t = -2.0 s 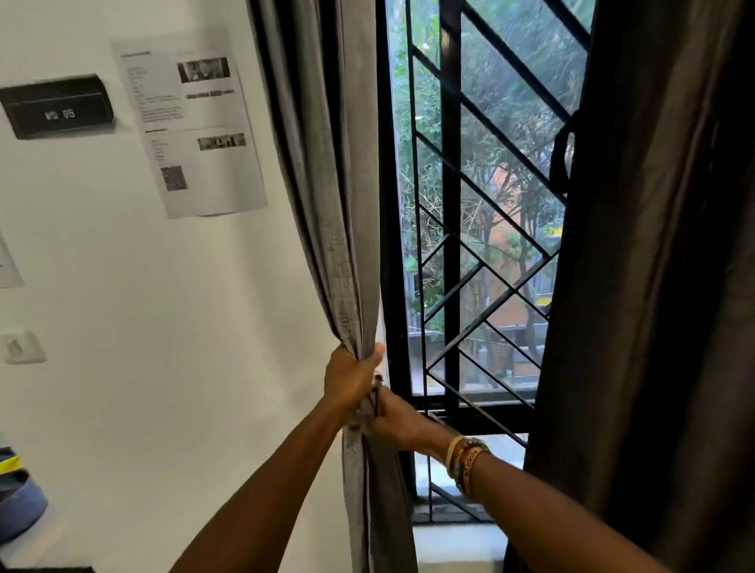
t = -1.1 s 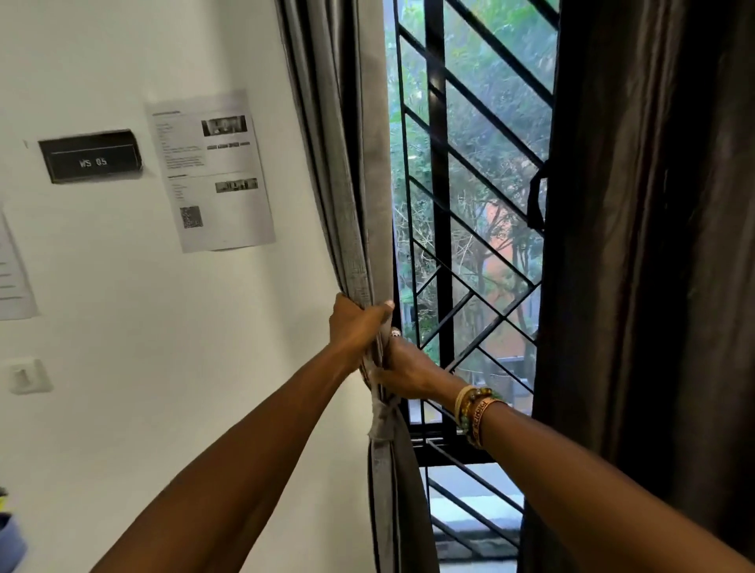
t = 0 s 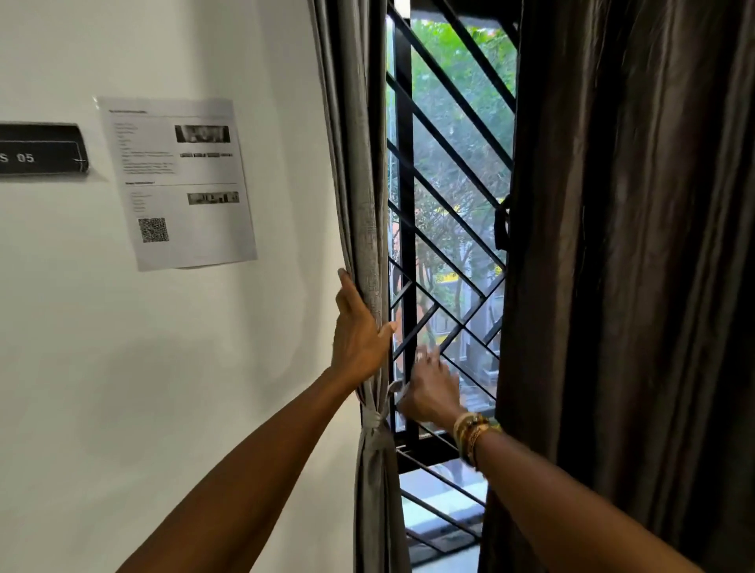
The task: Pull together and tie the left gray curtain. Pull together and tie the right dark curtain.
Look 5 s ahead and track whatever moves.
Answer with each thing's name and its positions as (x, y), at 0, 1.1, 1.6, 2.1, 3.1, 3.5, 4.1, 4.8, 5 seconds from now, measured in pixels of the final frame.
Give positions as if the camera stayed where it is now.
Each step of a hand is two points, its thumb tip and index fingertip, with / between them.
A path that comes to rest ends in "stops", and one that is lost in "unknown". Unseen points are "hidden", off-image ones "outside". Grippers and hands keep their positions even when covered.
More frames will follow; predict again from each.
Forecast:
gray curtain: (368, 260) (358, 139) stops
dark brown curtain: (619, 284) (619, 284) (619, 284) (619, 284) (678, 174) (644, 145) (683, 133) (647, 129) (665, 123)
left hand: (399, 321)/(346, 269) (536, 242)/(522, 198) (600, 210)/(586, 168) (586, 171)/(567, 135) (567, 134)/(553, 137) (579, 135)/(555, 138) (563, 150)/(552, 124) (576, 133)/(573, 101) (595, 140)/(598, 108)
right hand: (394, 406)/(420, 342) (548, 227)/(565, 177) (628, 209)/(646, 164) (632, 182)/(652, 148) (640, 123)/(636, 118) (560, 108)/(568, 114) (639, 106)/(647, 107) (617, 75)/(609, 65) (597, 67)/(608, 45)

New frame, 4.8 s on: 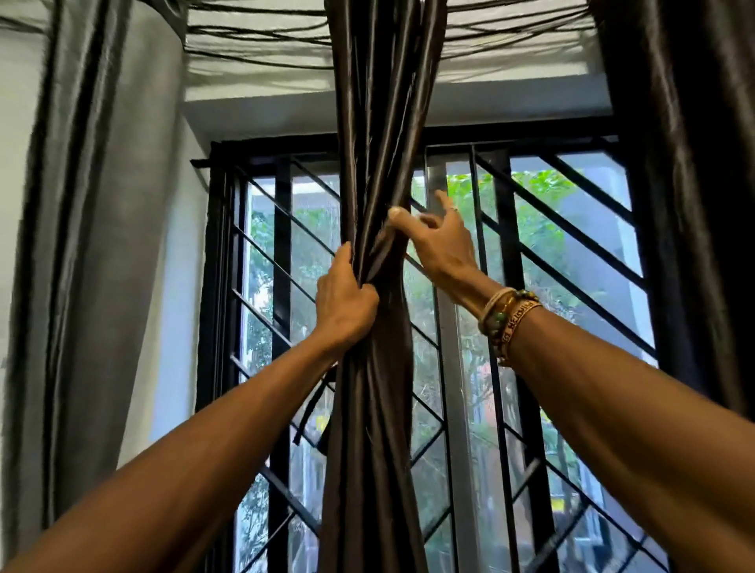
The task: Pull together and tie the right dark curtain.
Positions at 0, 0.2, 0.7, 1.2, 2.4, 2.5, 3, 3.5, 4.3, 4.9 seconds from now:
dark brown curtain: (377, 289) (397, 282) (365, 328) (377, 380) (388, 280) (391, 263) (401, 306) (385, 368) (374, 408) (383, 422)
dark fabric tieback strap: (316, 408) (316, 408) hidden hidden (340, 376) (341, 377) (343, 385) (301, 384) hidden hidden
left hand: (365, 288)/(361, 249) (393, 296)/(395, 254) (396, 314)/(328, 270) (370, 368)/(363, 354) (373, 386)/(346, 358) (382, 373)/(328, 348) (354, 383)/(352, 400) (302, 392)/(303, 383) (317, 416)/(303, 381) (331, 428)/(322, 371)
right hand: (384, 217)/(421, 203) (364, 211)/(419, 181) (342, 250)/(342, 253) (396, 318)/(395, 332) (412, 301)/(383, 331) (416, 305)/(392, 338) (383, 373)/(404, 336) (399, 397)/(407, 387) (383, 406)/(385, 403) (409, 425)/(424, 387)

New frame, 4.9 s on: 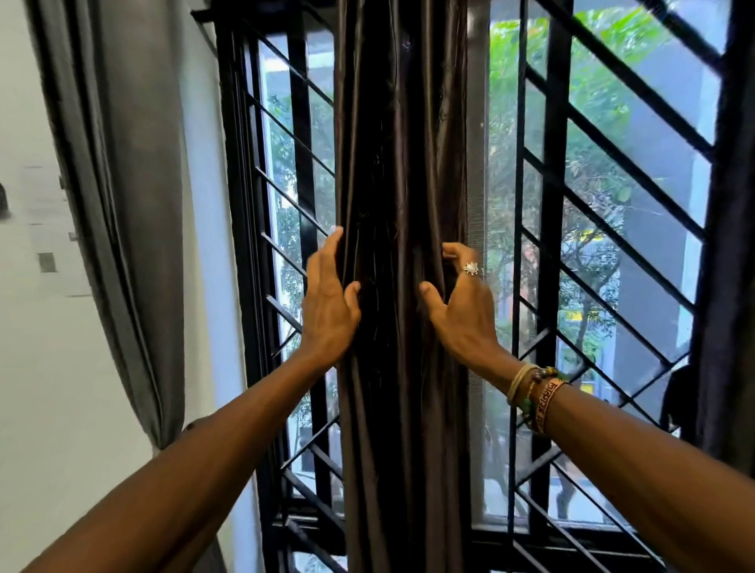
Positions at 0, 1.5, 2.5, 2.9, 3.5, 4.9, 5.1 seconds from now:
dark brown curtain: (401, 284) (399, 295) (389, 271) (399, 275) (404, 283) (420, 310) (414, 313)
dark fabric tieback strap: hidden (354, 243) (336, 245) hidden hidden (420, 279) (433, 271)
left hand: (353, 285)/(343, 232) (392, 290)/(357, 247) (394, 272)/(375, 240) (399, 283)/(394, 268) (406, 276)/(390, 261) (426, 285)/(412, 268) (427, 276)/(423, 262)
right hand: (425, 283)/(441, 250) (435, 271)/(444, 263) (392, 226)/(374, 238) (400, 230)/(384, 250) (416, 256)/(400, 261) (427, 260)/(431, 279) (409, 237)/(409, 279)

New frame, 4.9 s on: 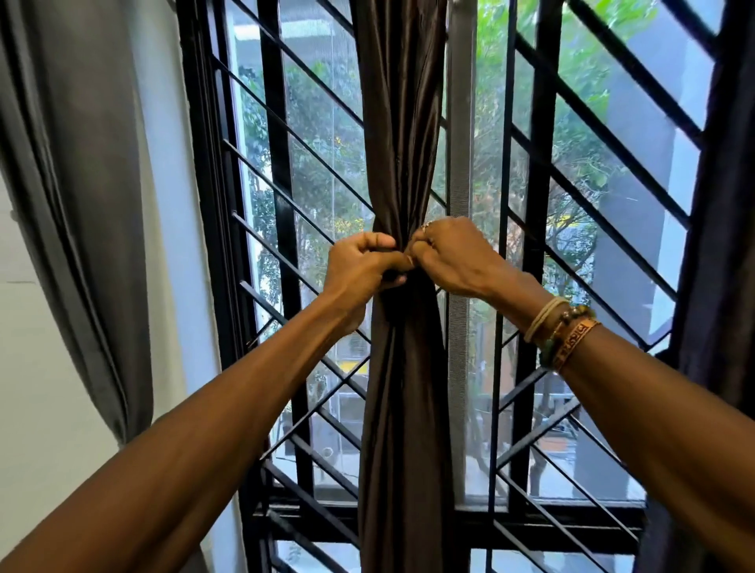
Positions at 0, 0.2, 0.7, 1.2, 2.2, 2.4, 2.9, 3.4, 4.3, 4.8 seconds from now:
dark brown curtain: (405, 295) (398, 299) (388, 281) (391, 273) (405, 287) (402, 289) (382, 291) (378, 296) (404, 296) (396, 296)
dark fabric tieback strap: (405, 262) (419, 253) (410, 250) (391, 231) (398, 233) (408, 230) (399, 225) (400, 244) (392, 251) (395, 243)
left hand: (411, 268)/(396, 250) (413, 259)/(408, 244) (402, 303)/(424, 260) (379, 232)/(389, 219) (408, 248)/(395, 219) (416, 256)/(400, 229) (383, 244)/(383, 237) (381, 239)/(380, 235) (399, 285)/(386, 264) (384, 250)/(375, 263)
right hand: (413, 241)/(416, 262) (393, 217)/(393, 262) (379, 232)/(385, 257) (392, 234)/(410, 252) (407, 233)/(417, 262) (413, 223)/(423, 257) (398, 238)/(411, 258) (392, 258)/(390, 212) (406, 250)/(418, 256) (417, 239)/(416, 244)

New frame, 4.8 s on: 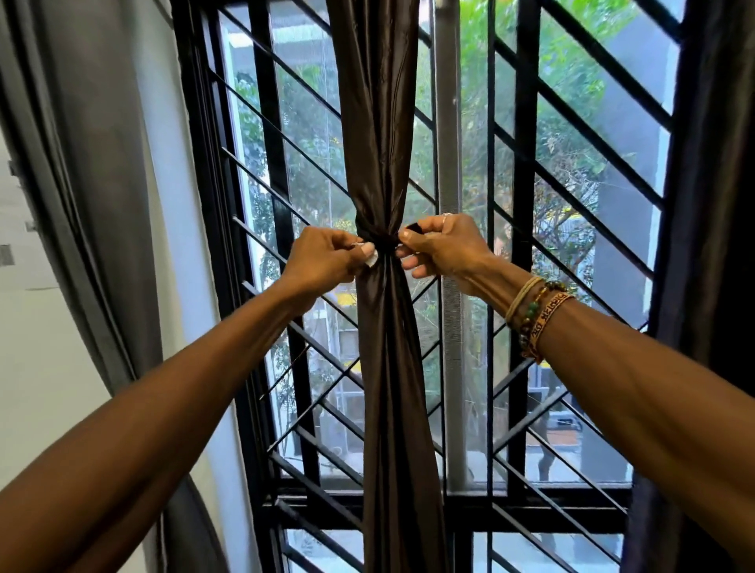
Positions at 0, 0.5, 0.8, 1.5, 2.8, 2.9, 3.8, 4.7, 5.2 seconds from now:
dark brown curtain: (385, 289) (379, 297) (357, 290) (387, 300) (383, 284) (387, 272) outside stops
dark brown curtain: (708, 272) (708, 272) (708, 272) (708, 272) (708, 272) (708, 272) (708, 272) (708, 272) outside
dark fabric tieback strap: (382, 240) (380, 234) (355, 227) (409, 218) (409, 218) (409, 218) (409, 218) hidden hidden
left hand: (371, 247)/(364, 259) (363, 252)/(358, 257) (345, 262)/(334, 270) (389, 312)/(371, 341) (400, 162)/(396, 187) (399, 166)/(409, 200) (449, 265)/(426, 202) outside/(684, 162) (720, 165)/(697, 115)
right hand: (402, 236)/(402, 240) (412, 219)/(411, 229) (385, 185)/(382, 217) (350, 214)/(357, 234) (366, 262)/(370, 255) (414, 194)/(396, 204) (420, 232)/(436, 188) outside outside

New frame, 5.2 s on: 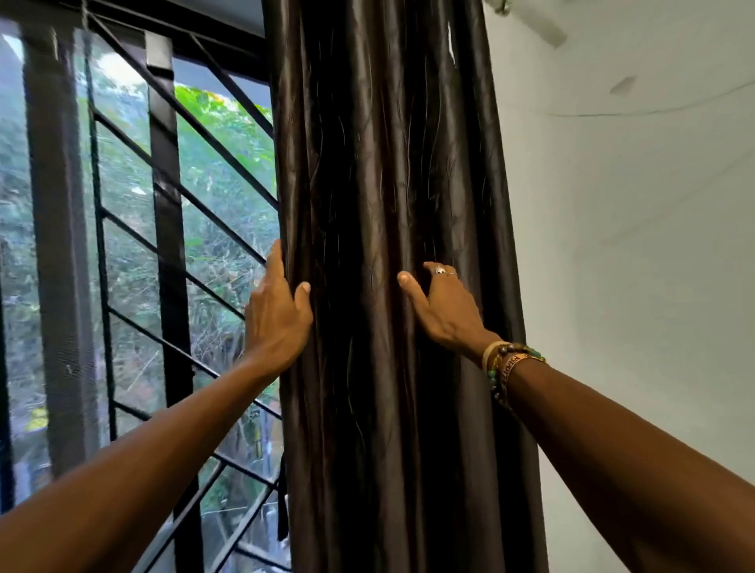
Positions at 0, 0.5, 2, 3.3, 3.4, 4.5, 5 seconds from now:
dark brown curtain: (401, 289) (400, 284) (396, 265) (408, 189) (398, 192) (354, 152) (351, 176)
left hand: (303, 282)/(276, 234) (302, 280)/(297, 234) (328, 262)/(293, 243) (371, 234)/(311, 185) (374, 245)/(320, 187) (322, 107)/(320, 49) (321, 91)/(334, 96)
right hand: (401, 273)/(426, 265) (380, 260)/(390, 274) (389, 230)/(395, 234) (426, 215)/(429, 222) (404, 216)/(398, 227) (355, 86)/(341, 58) (335, 78)/(322, 74)

